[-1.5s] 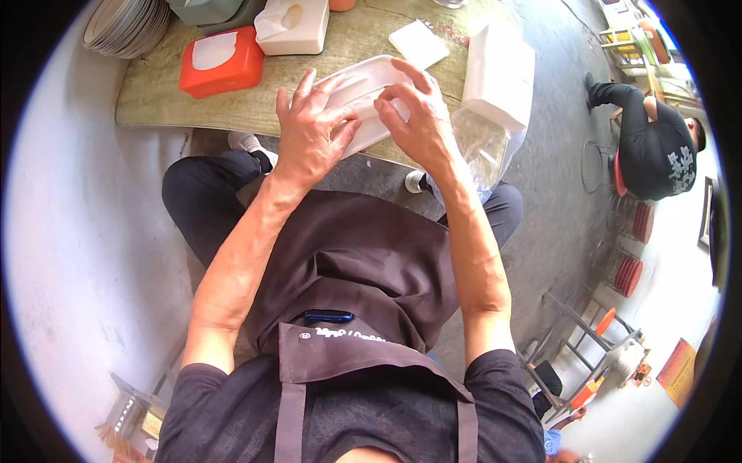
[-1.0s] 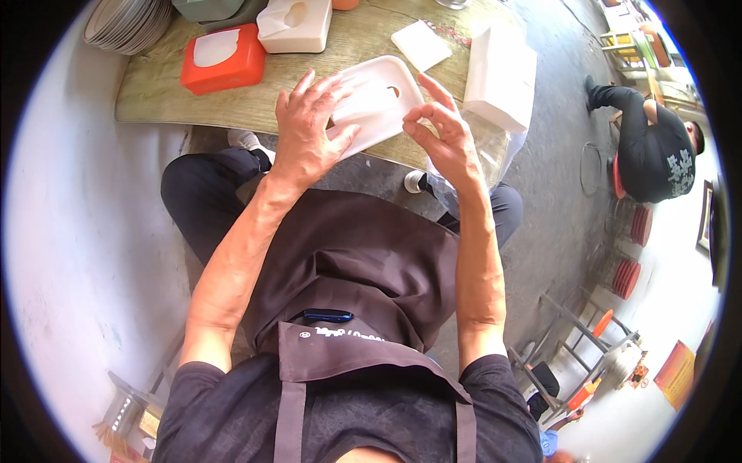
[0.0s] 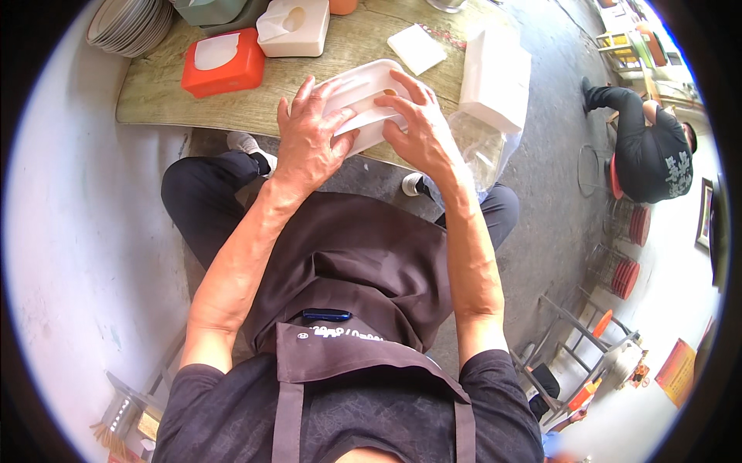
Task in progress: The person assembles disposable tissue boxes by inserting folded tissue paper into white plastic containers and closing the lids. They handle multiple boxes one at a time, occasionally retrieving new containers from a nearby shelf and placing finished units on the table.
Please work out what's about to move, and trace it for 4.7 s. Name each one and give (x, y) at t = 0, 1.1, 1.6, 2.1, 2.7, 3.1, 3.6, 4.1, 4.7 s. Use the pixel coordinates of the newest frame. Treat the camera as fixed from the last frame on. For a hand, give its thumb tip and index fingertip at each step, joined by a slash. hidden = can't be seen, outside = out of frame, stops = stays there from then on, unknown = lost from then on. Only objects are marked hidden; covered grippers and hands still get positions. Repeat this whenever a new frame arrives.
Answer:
white tissue box with slotted insert and tissue: (361, 104) (364, 109) (361, 125) (365, 123) (363, 124) (363, 124) (363, 122) (364, 122) (362, 114)
left hand: (352, 136)/(355, 112) (343, 118)/(340, 101) (358, 172)/(349, 142) (350, 164)/(359, 119) (351, 179)/(364, 124) (346, 161)/(347, 115) (349, 158)/(363, 127) (339, 147)/(342, 108) (328, 111)/(326, 100)
right hand: (393, 127)/(382, 105) (403, 102)/(425, 78) (396, 116)/(409, 96) (391, 137)/(393, 125) (395, 129)/(399, 129) (392, 132)/(402, 122) (395, 130)/(399, 129) (408, 152)/(421, 130) (388, 148)/(400, 132)

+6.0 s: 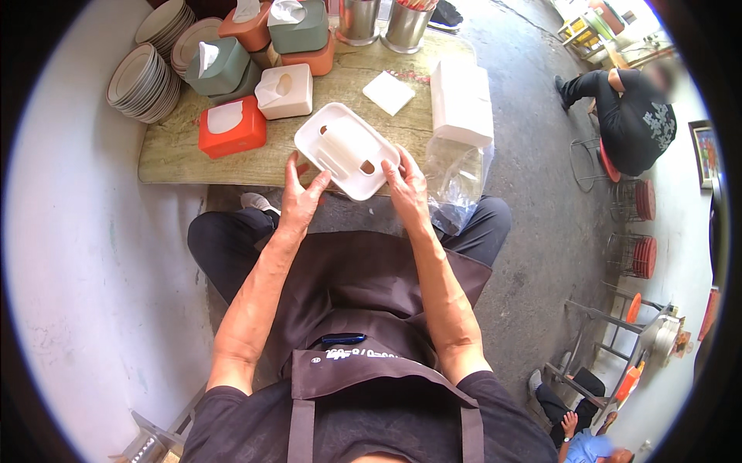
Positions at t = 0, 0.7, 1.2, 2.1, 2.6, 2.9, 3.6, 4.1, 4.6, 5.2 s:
left hand: (327, 171)/(297, 151) (315, 165)/(326, 133) (319, 169)/(324, 137) (329, 187)/(315, 138) (335, 186)/(319, 134) (342, 186)/(330, 143) (341, 188)/(318, 133) (337, 187)/(318, 134) (336, 188)/(311, 139) (322, 192)/(299, 154)
right hand: (384, 162)/(391, 148) (371, 195)/(379, 158) (373, 191)/(380, 156) (372, 152)/(377, 146) (368, 159)/(373, 129) (375, 155)/(389, 129) (379, 162)/(371, 156) (374, 162)/(374, 153) (405, 168)/(405, 149) (384, 169)/(393, 150)

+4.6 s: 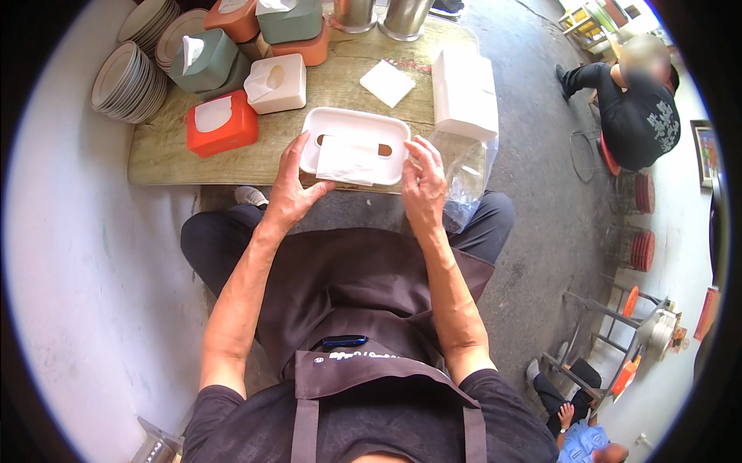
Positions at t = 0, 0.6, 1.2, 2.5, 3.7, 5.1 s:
left hand: (335, 185)/(307, 133) (320, 188)/(294, 149) outside (399, 427)/(412, 428) (218, 206)/(218, 224) (217, 204)/(225, 220)
right hand: (407, 164)/(408, 144) (386, 164)/(395, 144) (382, 161)/(391, 141) (401, 168)/(409, 148) (487, 201)/(488, 199) (490, 197)/(490, 194)

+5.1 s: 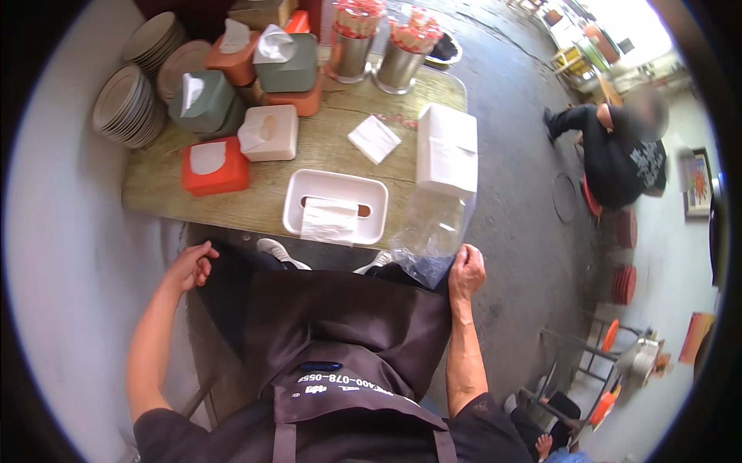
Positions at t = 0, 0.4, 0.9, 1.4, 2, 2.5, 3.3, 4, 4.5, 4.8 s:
left hand: (208, 240)/(214, 256) (206, 240)/(213, 253) (208, 241)/(214, 251) (209, 244)/(215, 253) (211, 243)/(215, 252) (211, 244)/(216, 254) (332, 25)/(333, 19) outside outside outside
right hand: (466, 249)/(467, 247) (464, 249)/(465, 248) (466, 250)/(466, 257) (466, 250)/(465, 258) (470, 255)/(469, 263) (474, 259)/(477, 256) (471, 266)/(472, 263) (510, 98)/(507, 94) outside outside

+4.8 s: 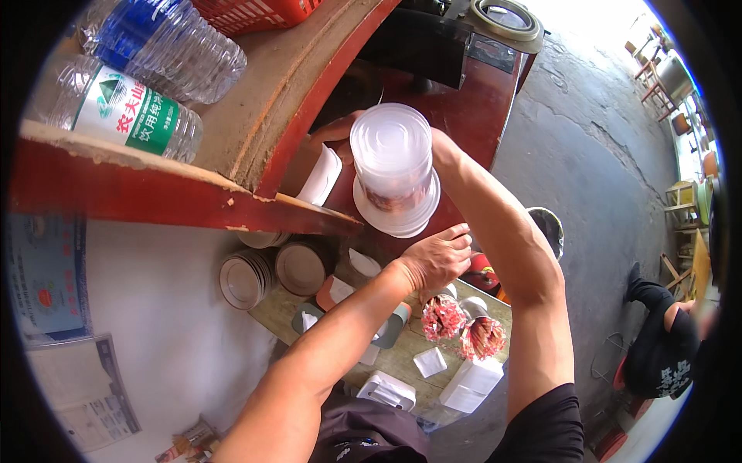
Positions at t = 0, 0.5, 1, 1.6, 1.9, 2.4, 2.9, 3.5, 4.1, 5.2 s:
empty pale pink plastic container: (311, 171) (306, 172) (345, 138) (405, 92) (478, 148) (522, 223) (496, 238) stops
white slotted plate with scalloped edges: hidden hidden (308, 182) (308, 182) (308, 182) (308, 182) (308, 182) (308, 182) (313, 178) (404, 121)
left hand: (460, 270)/(461, 260) (460, 271)/(460, 266) (461, 270)/(464, 261) (457, 271)/(457, 263) (452, 268)/(454, 260) (458, 267)/(486, 248) (461, 267)/(462, 261) (468, 268)/(472, 263) (467, 269)/(475, 262) (462, 270)/(458, 264)
right hand: (343, 153)/(324, 143) (330, 155)/(313, 151) (319, 124)/(293, 122) (481, 125)/(475, 119) (536, 203)/(530, 196) (524, 281)/(520, 271) (527, 233)/(523, 229) (355, 156)/(344, 150) (351, 154)/(339, 146) (417, 105)/(408, 96)

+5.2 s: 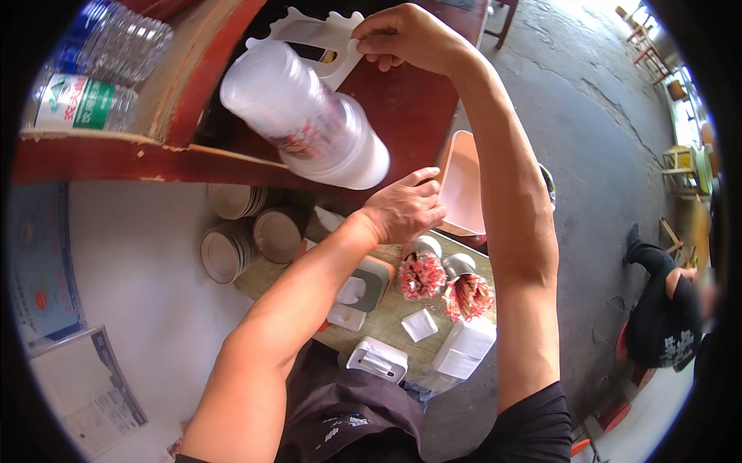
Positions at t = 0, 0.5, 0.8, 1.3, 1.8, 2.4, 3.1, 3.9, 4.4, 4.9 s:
empty pale pink plastic container: (466, 185) (466, 185) (466, 185) (466, 185) (466, 185) (466, 185) (466, 185) (539, 184) hidden hidden
white slotted plate with scalloped edges: (311, 49) (537, 168) (547, 249) (538, 232) (542, 231) (543, 217) (541, 265) (550, 350) (570, 299) (552, 294)
left hand: (437, 221)/(433, 215) (422, 215)/(425, 209) (421, 213)/(427, 204) (420, 213)/(428, 204) (419, 212)/(426, 203) (419, 214)/(426, 203) (430, 205)/(431, 197) (487, 175)/(507, 184) (519, 173)/(538, 193) (531, 297)/(528, 298)
right hand: (361, 48)/(353, 42) (562, 198)/(558, 194) (565, 252)/(572, 248) (557, 240)/(570, 222) (556, 236)/(562, 225) (565, 218)/(568, 210) (560, 280)/(570, 268) (563, 351)/(577, 338) (602, 256)/(603, 238) (583, 295)/(591, 287)

